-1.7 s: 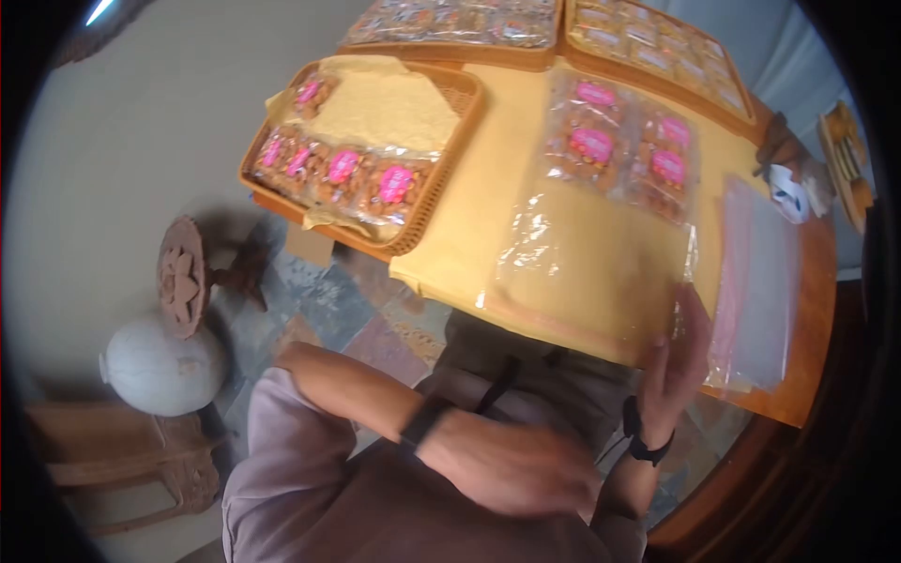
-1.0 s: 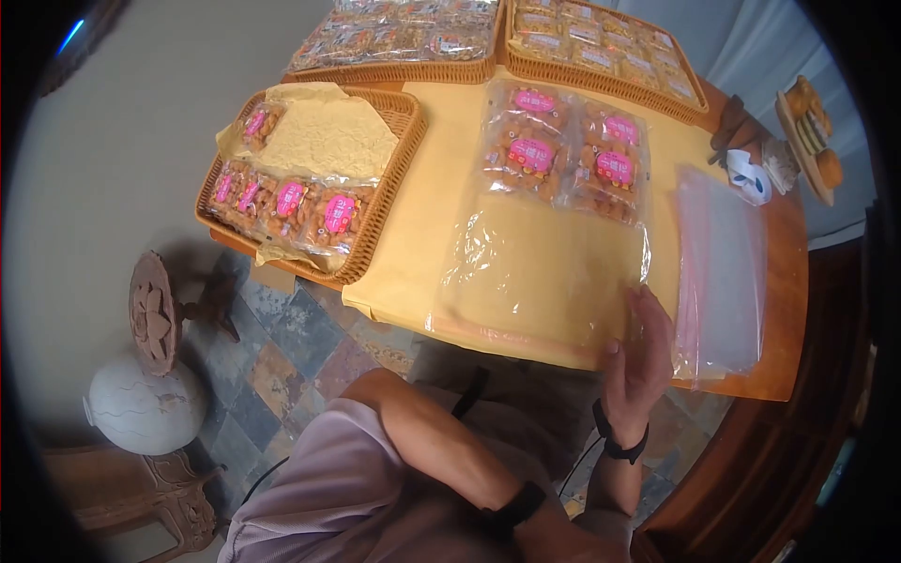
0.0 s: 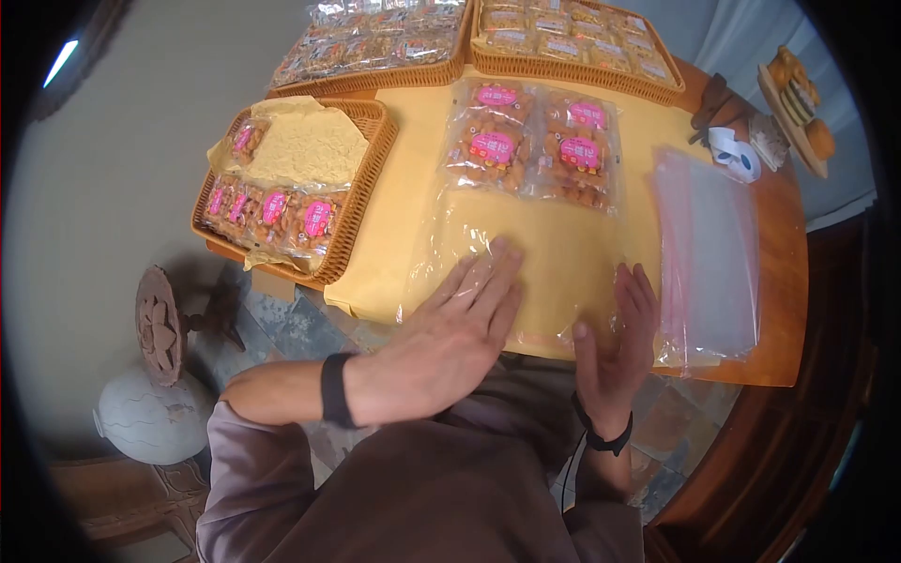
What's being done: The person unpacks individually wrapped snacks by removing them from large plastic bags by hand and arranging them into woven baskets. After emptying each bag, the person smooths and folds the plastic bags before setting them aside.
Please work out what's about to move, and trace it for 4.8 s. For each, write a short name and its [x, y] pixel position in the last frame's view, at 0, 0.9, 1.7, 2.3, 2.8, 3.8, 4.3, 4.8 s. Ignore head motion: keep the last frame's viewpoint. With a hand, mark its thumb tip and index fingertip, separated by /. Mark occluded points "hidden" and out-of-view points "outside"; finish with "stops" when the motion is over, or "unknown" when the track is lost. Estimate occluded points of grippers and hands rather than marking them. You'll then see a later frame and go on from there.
pink-label snack packet: [489, 152] [492, 158] [505, 321] [266, 130] [269, 144] stops
left hand: [495, 339]/[515, 288] [492, 230]/[501, 171] [484, 351]/[519, 292] [283, 129]/[266, 125] [275, 133]/[268, 132] [306, 143]/[260, 130] [306, 210]/[287, 159] [453, 503]/[474, 503]

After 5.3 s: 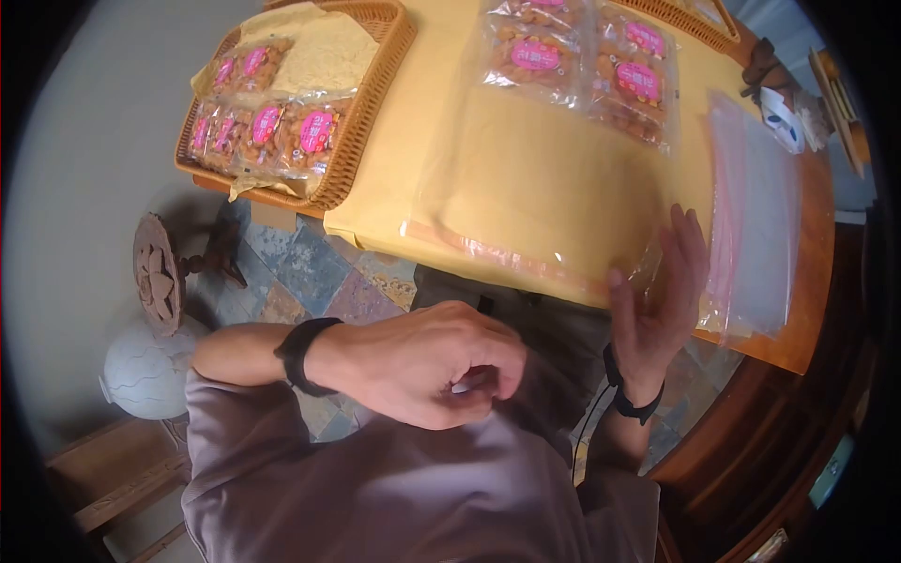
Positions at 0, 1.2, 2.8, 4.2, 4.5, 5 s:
pink-label snack packet: [633, 90] [606, 179] [292, 42] [293, 55] stops
pink-label snack packet: hidden [633, 104] [633, 104] [633, 104] [633, 104] [631, 138]
left hand: [476, 408]/[487, 399] [554, 313]/[579, 236] [302, 52]/[273, 37] [497, 320]/[519, 275] [557, 230]/[571, 158] [623, 218]/[624, 135]

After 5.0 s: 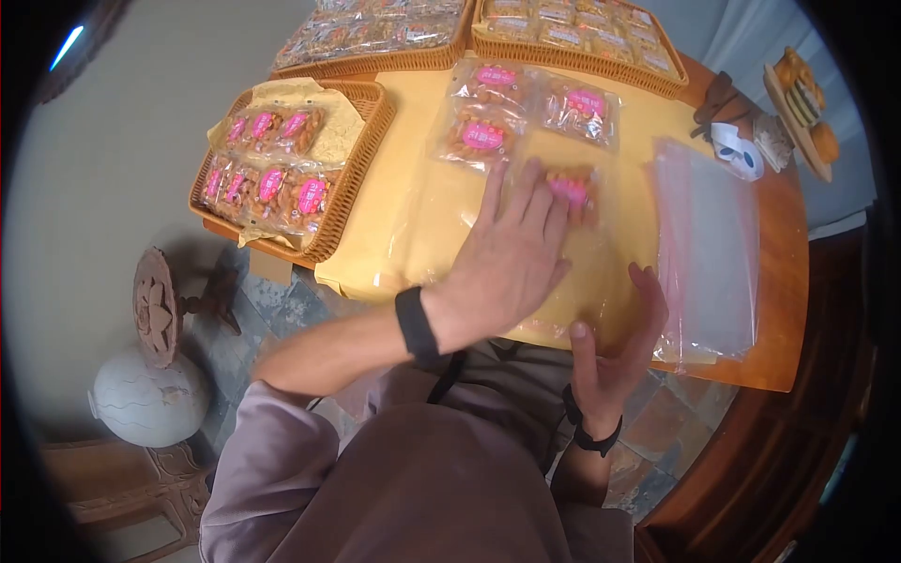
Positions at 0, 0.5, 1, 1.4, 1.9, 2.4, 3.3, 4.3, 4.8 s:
pink-label snack packet: [569, 194] [558, 251] [381, 272] [335, 129] stops
large clear plastic bag: [510, 205] [504, 207] [497, 208] [488, 214] stops
left hand: [564, 265]/[559, 193] [555, 282]/[557, 221] [365, 348]/[400, 239] [336, 132]/[317, 134] [327, 154]/[326, 138] [408, 348]/[417, 337] [433, 272]/[435, 244] [347, 266]/[349, 247] [477, 390]/[487, 375]
right hand: [574, 319]/[642, 273] [585, 322]/[641, 274] [605, 320]/[654, 274] [602, 317]/[647, 274] [602, 314]/[643, 273] [599, 311]/[649, 272] [611, 307]/[651, 279] [617, 306]/[647, 270] [565, 322]/[617, 269]

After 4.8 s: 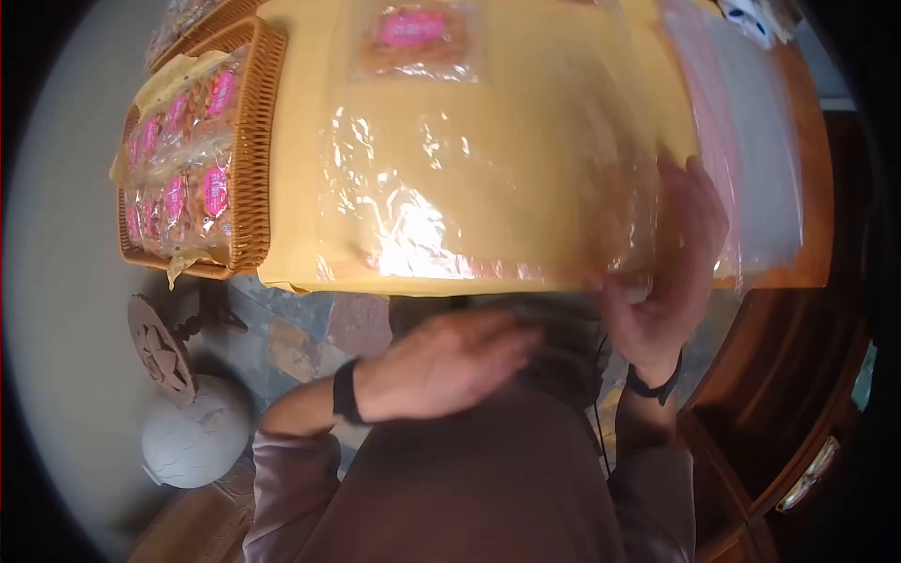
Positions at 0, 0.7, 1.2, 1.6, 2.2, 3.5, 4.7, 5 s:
pink-label snack packet: [414, 34] [409, 32] [488, 186] [491, 384] [121, 220] [132, 207] [135, 213] [129, 226]
large clear plastic bag: [486, 127] [483, 99] [481, 97] [521, 88] [539, 81] [513, 114] [492, 109] [495, 109]
left hand: [501, 355]/[509, 332] [518, 151]/[451, 39] [540, 245]/[479, 115] [477, 386]/[465, 271] [94, 205]/[100, 215] [134, 209]/[127, 217] [138, 201]/[142, 192] [160, 190]/[155, 171]
right hand: [601, 256]/[668, 176] [591, 220]/[630, 167] [589, 222]/[631, 160] [593, 215]/[629, 148] [590, 205]/[623, 142] [579, 206]/[606, 149] stops

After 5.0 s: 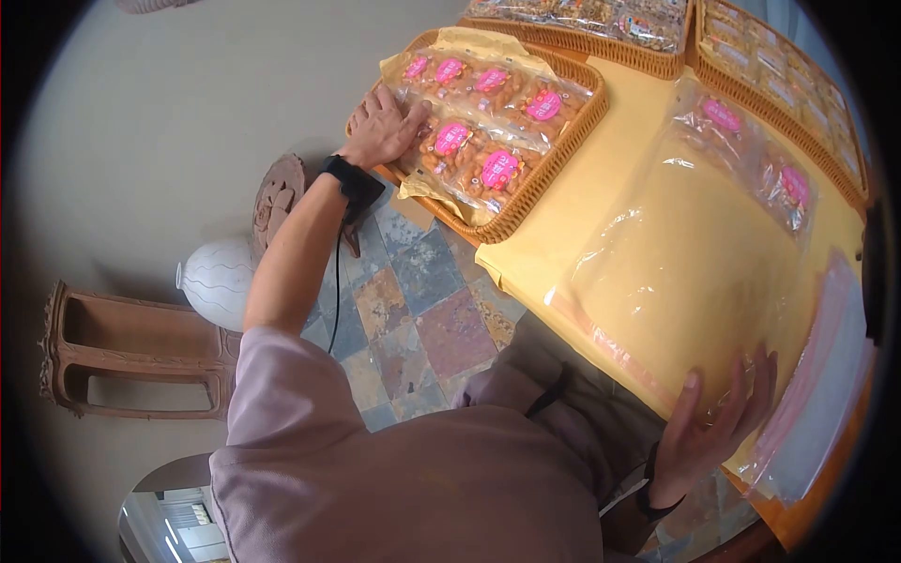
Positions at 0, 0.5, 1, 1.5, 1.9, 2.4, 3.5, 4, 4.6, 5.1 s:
pink-label snack packet: [717, 121] [717, 121] [717, 121] [717, 121] [722, 110] [715, 107] [720, 146] [683, 203] [667, 219] [619, 284]
pink-label snack packet: [788, 189] [788, 189] [788, 189] [788, 189] [788, 189] [788, 189] [786, 227] [775, 245] [698, 334] [691, 339]
large clear plastic bag: [686, 259] [705, 258] [703, 248] [721, 231] [722, 230] [704, 222] [699, 244] [704, 251] [710, 256] [704, 248]
left hand: [426, 117]/[426, 98] [493, 176]/[499, 126] [715, 339]/[741, 275] [752, 242]/[765, 184] [744, 223]/[745, 192] [720, 218]/[731, 179] [710, 286]/[719, 238] [731, 335]/[759, 250] [654, 359]/[687, 280] [627, 372]/[637, 291]
right hand: [706, 372]/[743, 349] [703, 381]/[741, 358] [721, 388]/[748, 359] [720, 390]/[740, 360] [716, 385]/[738, 358] [703, 381]/[732, 355] [680, 374]/[742, 337] [680, 376]/[752, 338] [644, 403]/[760, 352] [656, 376]/[723, 328]

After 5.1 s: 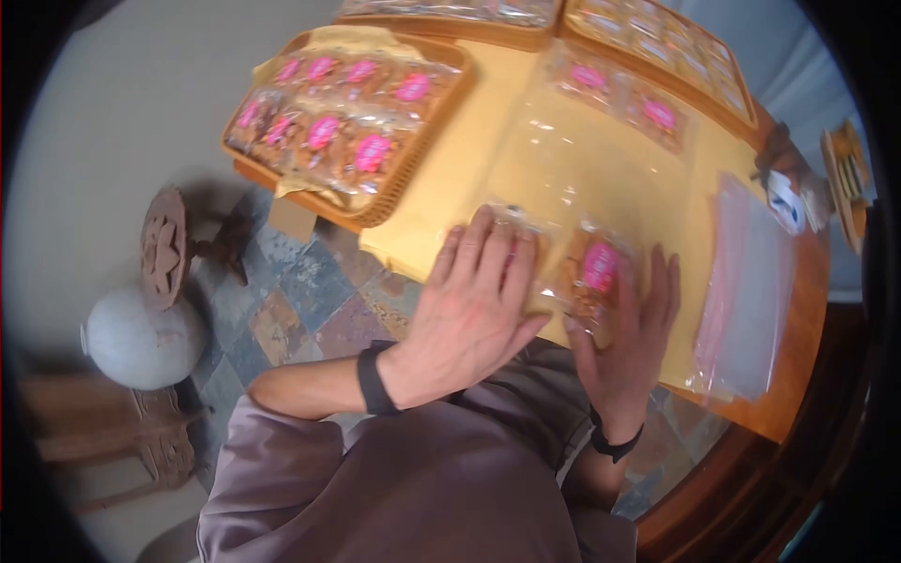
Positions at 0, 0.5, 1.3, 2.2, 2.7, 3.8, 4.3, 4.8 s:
pink-label snack packet: [510, 236] [458, 289] [281, 63] [293, 60] [293, 60] [293, 60] hidden hidden
pink-label snack packet: [595, 272] [595, 272] [595, 272] [595, 272] [586, 291] hidden hidden hidden
large clear plastic bag: [588, 190] [576, 190] [569, 180] [580, 186] [587, 186] [563, 213] stops
left hand: [540, 319]/[529, 238] [447, 342]/[454, 256] [289, 65]/[277, 63] [458, 297]/[471, 278] [545, 364]/[583, 304] [530, 388]/[537, 359] [541, 386]/[532, 375] [445, 314]/[458, 294]
right hand: [571, 317]/[626, 255] [569, 322]/[624, 252] [563, 322]/[625, 253] [570, 320]/[637, 256] [598, 321]/[650, 264] [602, 321]/[644, 268] [599, 311]/[638, 258] [597, 316]/[632, 274]

